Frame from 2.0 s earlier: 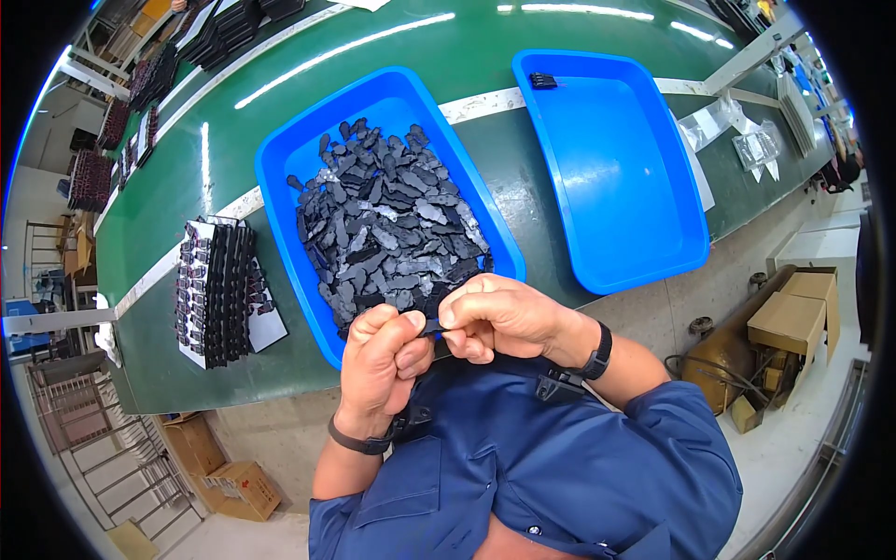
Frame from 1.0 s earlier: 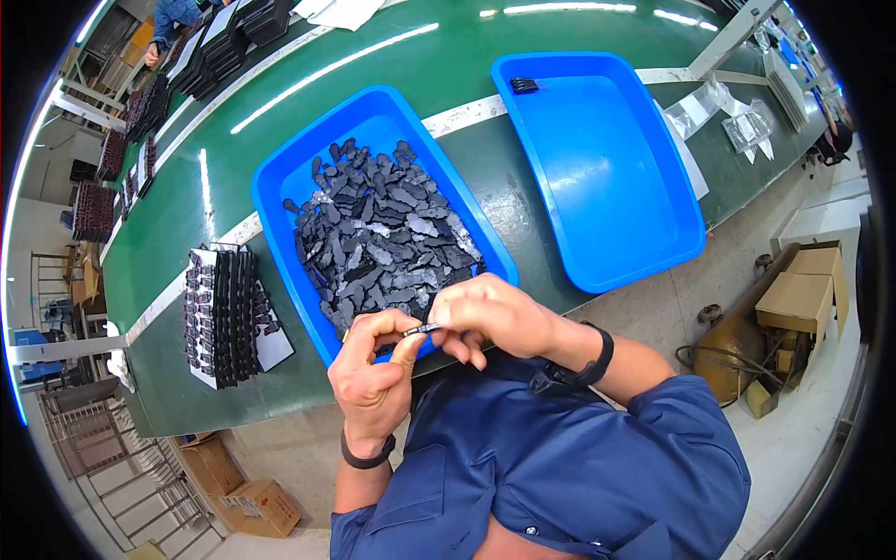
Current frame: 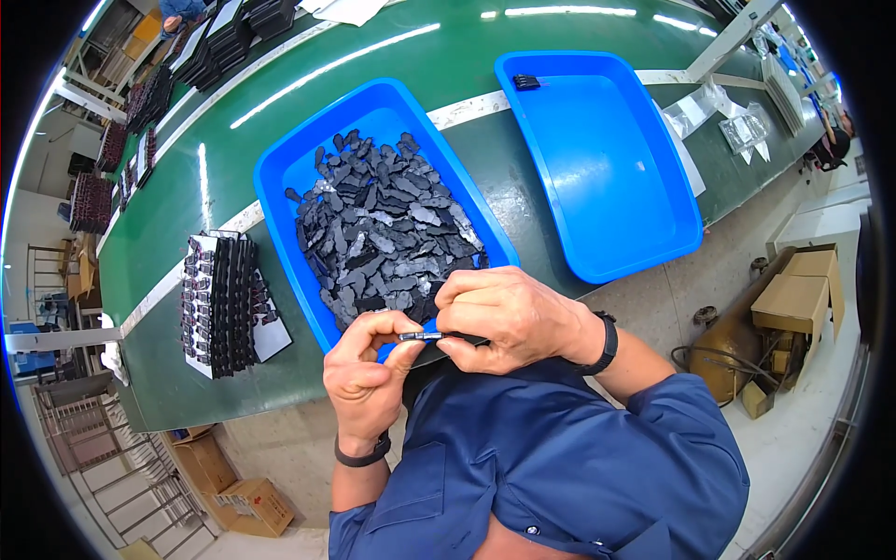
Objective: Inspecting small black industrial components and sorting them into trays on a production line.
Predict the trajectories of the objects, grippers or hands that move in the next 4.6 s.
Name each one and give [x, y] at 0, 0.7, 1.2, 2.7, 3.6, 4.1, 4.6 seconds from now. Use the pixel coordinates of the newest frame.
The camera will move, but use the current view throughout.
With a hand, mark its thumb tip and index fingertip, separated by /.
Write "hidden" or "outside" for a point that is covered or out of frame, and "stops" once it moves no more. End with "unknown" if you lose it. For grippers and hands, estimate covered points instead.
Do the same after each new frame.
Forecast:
small black assembled component: [426, 336] [423, 357] [442, 369] [443, 325] [493, 240] [533, 87] [526, 92]
left hand: [420, 343]/[411, 358] [424, 355]/[404, 385] [450, 355]/[422, 387] [435, 337]/[421, 319] [424, 332]/[410, 346] [418, 326]/[409, 337] [419, 325]/[409, 339]
right hand: [450, 338]/[454, 329] [450, 360]/[458, 354] [466, 371]/[474, 373] [464, 325]/[469, 330] [515, 248]/[515, 249] [547, 95]/[545, 91] [536, 96]/[536, 93]

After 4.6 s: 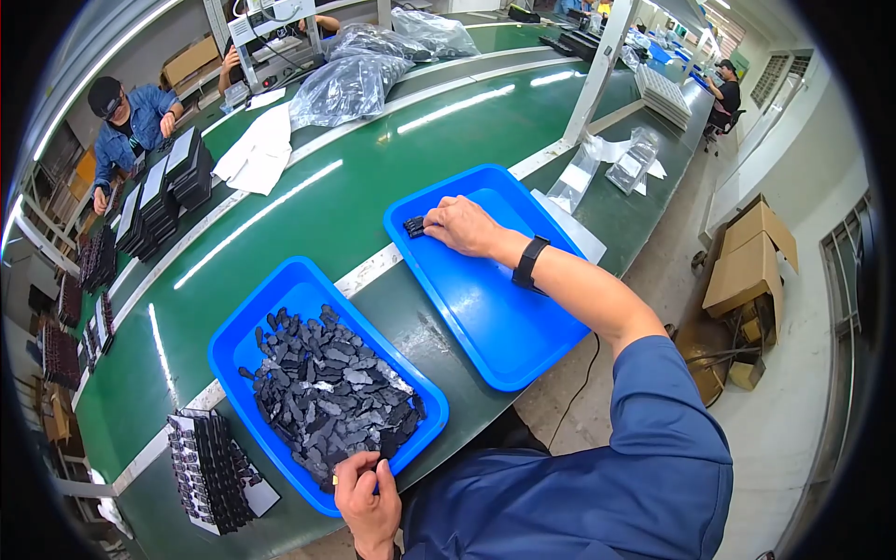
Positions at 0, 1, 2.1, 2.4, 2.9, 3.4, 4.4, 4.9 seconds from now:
left hand: [382, 464]/[378, 477] [380, 467]/[376, 483] [380, 466]/[377, 480] [375, 465]/[376, 479] [335, 474]/[337, 488] [263, 491]/[267, 498] [203, 505]/[190, 501] [198, 503]/[183, 503]
right hand: [429, 231]/[429, 226] [427, 227]/[414, 216] [426, 223]/[429, 218] [434, 239]/[436, 231] [367, 433]/[370, 424] [340, 434]/[327, 422] [372, 425]/[372, 420] [382, 423]/[382, 417]

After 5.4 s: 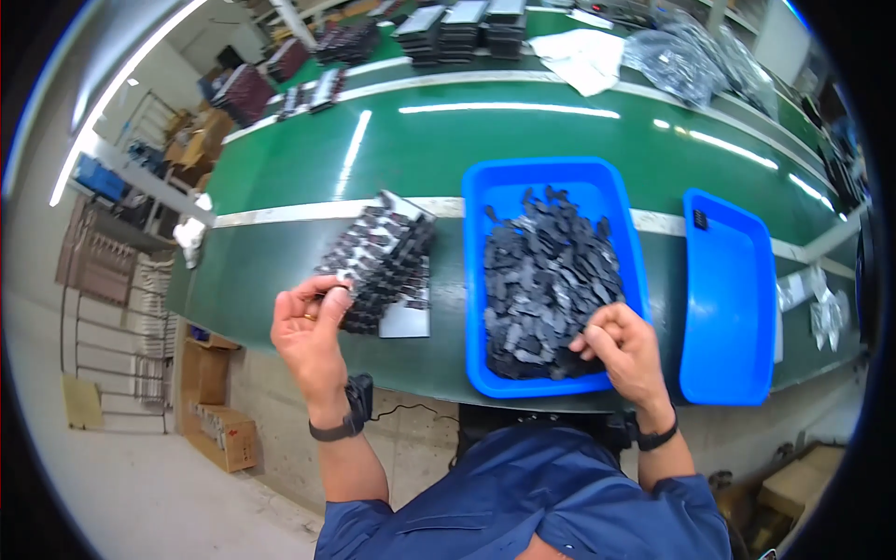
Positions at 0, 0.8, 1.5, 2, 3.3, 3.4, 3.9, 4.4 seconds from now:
small black component with metal insert: [340, 287] [548, 345] [542, 347] [551, 345] stops
flat black cover piece: [584, 340] [567, 346] [564, 346] [563, 344] [576, 339] [576, 342] [574, 341] [566, 346]
left hand: [331, 290]/[315, 285] [553, 354]/[533, 333] [549, 357]/[546, 345] [552, 360]/[554, 338] [535, 344]/[533, 335] [536, 344]/[535, 336] [543, 348]/[543, 350] [544, 350]/[545, 342]
right hand: [587, 329]/[589, 330] [581, 353]/[569, 339] [567, 351]/[563, 347] [567, 350]/[565, 346] [581, 351]/[580, 335] [578, 354]/[577, 336] [572, 351]/[575, 333] [560, 356]/[566, 336]

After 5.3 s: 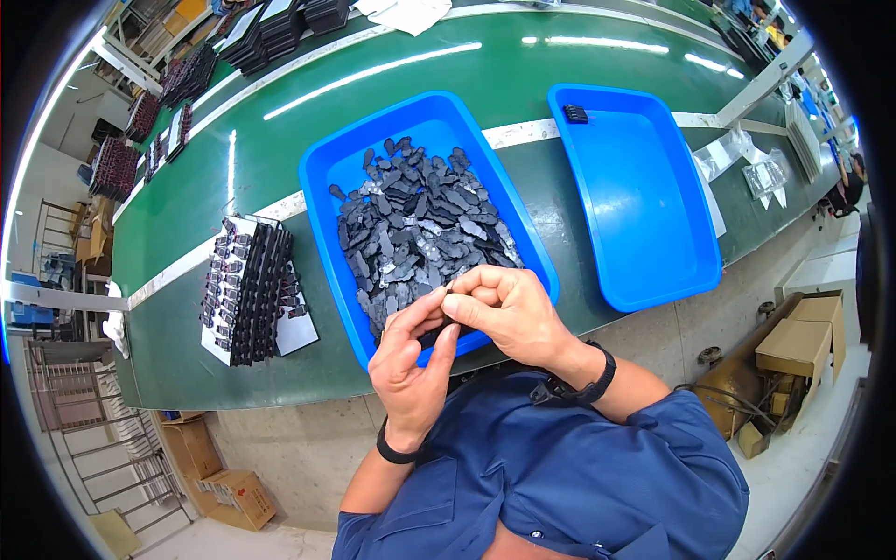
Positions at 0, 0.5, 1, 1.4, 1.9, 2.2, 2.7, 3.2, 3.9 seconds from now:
small black component with metal insert: [442, 316] [441, 316] [436, 318] [447, 332] [455, 337] [459, 333] [457, 332] [456, 337] [448, 328]
flat black cover piece: [445, 314] [442, 315] [437, 316] [451, 331] [458, 336] [461, 331] [459, 330] [456, 337] [448, 328]
left hand: [454, 327]/[444, 308] [448, 329]/[431, 361] [437, 329]/[430, 327] [434, 342]/[427, 334] [437, 345]/[432, 344] [445, 345]/[440, 344] [446, 342]/[439, 350] [455, 346]/[442, 360] [440, 336]/[436, 345]
right hand: [450, 301]/[446, 299] [448, 296]/[440, 301] [445, 304]/[441, 306] [456, 344]/[453, 319] [464, 349]/[453, 319] [469, 348]/[460, 322] [466, 341]/[462, 319] [468, 332]/[467, 328] [464, 317]/[457, 319]

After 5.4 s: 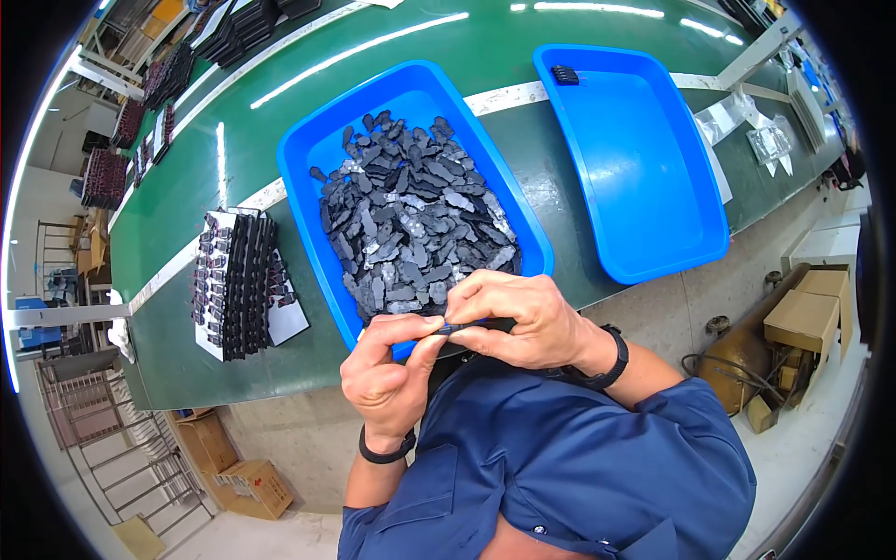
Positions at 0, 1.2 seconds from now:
right hand: [460, 337]/[456, 320] [458, 346]/[470, 338]

